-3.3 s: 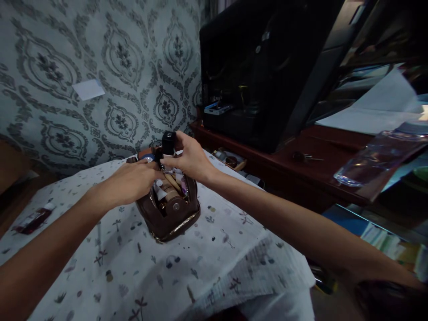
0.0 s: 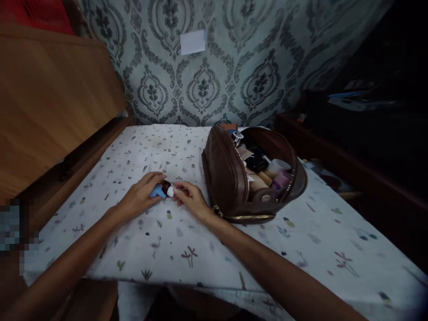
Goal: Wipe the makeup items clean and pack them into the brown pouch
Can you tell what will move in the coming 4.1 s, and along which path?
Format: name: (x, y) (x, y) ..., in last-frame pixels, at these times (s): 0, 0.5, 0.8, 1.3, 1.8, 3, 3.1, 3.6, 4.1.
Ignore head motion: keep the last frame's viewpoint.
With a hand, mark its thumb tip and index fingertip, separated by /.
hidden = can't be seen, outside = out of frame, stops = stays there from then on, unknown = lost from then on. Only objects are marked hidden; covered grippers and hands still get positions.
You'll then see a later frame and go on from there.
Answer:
blue cloth: (158, 192) (153, 192) (169, 185) (148, 178) (161, 178) (162, 186) (160, 185) (146, 183) (155, 188)
dark red bottle with white cap: (166, 188) (161, 184) (166, 188) (161, 184) (163, 188) (163, 191) (163, 192) (159, 192) (154, 200)
left hand: (161, 195)/(165, 179) (150, 196)/(157, 185) (164, 185)/(163, 186) (152, 175)/(151, 179) (158, 179)/(162, 172) (161, 186)/(166, 182) (160, 188)/(162, 187) (149, 182)/(149, 186) (159, 190)/(156, 196)
right hand: (172, 190)/(172, 185) (166, 196)/(170, 192) (168, 196)/(172, 189) (171, 194)/(172, 186) (174, 193)/(170, 187) (171, 195)/(169, 190) (171, 195)/(171, 189) (171, 191)/(174, 188) (167, 199)/(166, 197)

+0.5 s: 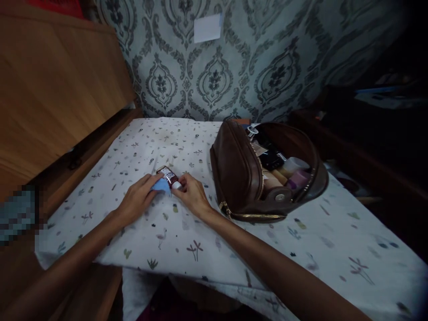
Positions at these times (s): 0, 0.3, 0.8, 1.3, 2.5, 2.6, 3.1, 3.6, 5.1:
blue cloth: (160, 185) (177, 178) (156, 171) (169, 171) (170, 179) (168, 178) (155, 175) (164, 181) (166, 175)
dark red bottle with white cap: (169, 177) (174, 181) (170, 176) (172, 180) (172, 184) (172, 184) (168, 184) (163, 192) (173, 186)
left hand: (158, 188)/(164, 178) (172, 178)/(171, 179) (160, 168)/(159, 172) (167, 172)/(171, 165) (170, 179)/(174, 175) (168, 180)/(170, 180) (158, 174)/(157, 179) (167, 183)/(163, 188) (172, 181)/(166, 183)
right hand: (173, 190)/(178, 185) (176, 189)/(179, 183) (179, 187)/(180, 180) (182, 186)/(179, 180) (179, 189)/(178, 183) (179, 188)/(179, 182) (179, 185)/(182, 182) (175, 192)/(174, 190) (181, 180)/(182, 176)

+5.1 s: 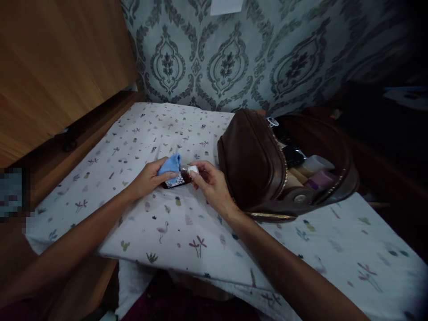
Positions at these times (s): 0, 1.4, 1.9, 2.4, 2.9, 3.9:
blue cloth: (171, 165) hidden (295, 131) (294, 153) (289, 121) (254, 110)
dark red bottle with white cap: (179, 177) (256, 201) outside outside (315, 145) (301, 146)
brown leather pouch: (284, 166) (284, 166) (287, 178) (280, 176) (281, 175) (286, 175)
right hand: (189, 172)/(189, 167) (253, 220)/(249, 197) outside outside (316, 158)/(319, 155) (358, 140)/(345, 129)

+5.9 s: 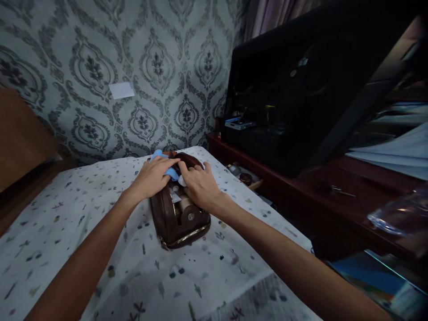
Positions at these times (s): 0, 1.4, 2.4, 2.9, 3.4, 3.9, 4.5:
blue cloth: (166, 165) (163, 165) (160, 165) (145, 169) (150, 169) (164, 169) (162, 160)
dark red bottle with white cap: (179, 179) (180, 179) (177, 182) (177, 182) (177, 182) (173, 174) (169, 166)
left hand: (166, 174)/(179, 161) (162, 176)/(179, 170) (161, 175)/(173, 175) (149, 168)/(146, 159) (151, 170)/(155, 160) (169, 184)/(178, 181) (172, 164)/(170, 160)
right hand: (188, 183)/(180, 166) (188, 178)/(182, 178) (192, 178)/(188, 183) (194, 158)/(179, 162) (188, 191)/(184, 170) (186, 192)/(186, 175) (186, 186)/(181, 175)

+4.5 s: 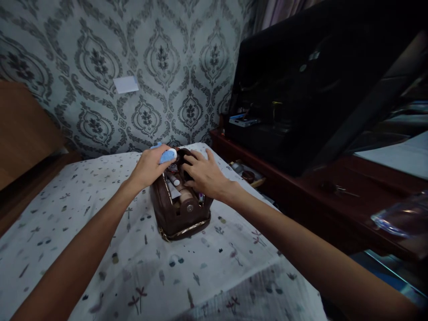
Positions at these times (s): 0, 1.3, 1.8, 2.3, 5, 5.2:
blue cloth: (165, 154) (166, 162) (145, 157) (152, 160) (115, 198) (115, 198)
dark red bottle with white cap: (172, 160) (176, 174) (178, 172) (178, 172) hidden hidden
left hand: (175, 158)/(173, 155) (171, 174)/(169, 175) (146, 151)/(147, 151) (156, 159)/(156, 152) (163, 150)/(159, 154) (166, 148)/(159, 150)
right hand: (188, 181)/(184, 170) (183, 179)/(183, 181) (195, 157)/(192, 151) (176, 159)/(180, 152) (165, 181)/(167, 165) (162, 180)/(164, 165)

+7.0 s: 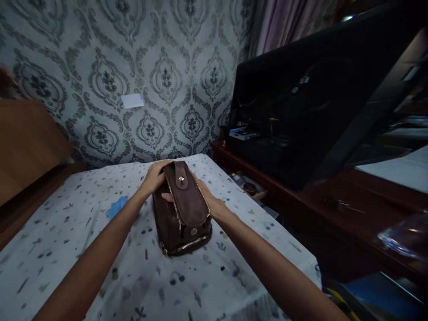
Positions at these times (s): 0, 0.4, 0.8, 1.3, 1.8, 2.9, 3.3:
left hand: (170, 171)/(175, 165) (166, 174)/(172, 164) (165, 183)/(170, 171) (190, 217)/(176, 186) (153, 180)/(150, 171) (164, 157)/(162, 159) (163, 156)/(160, 156)

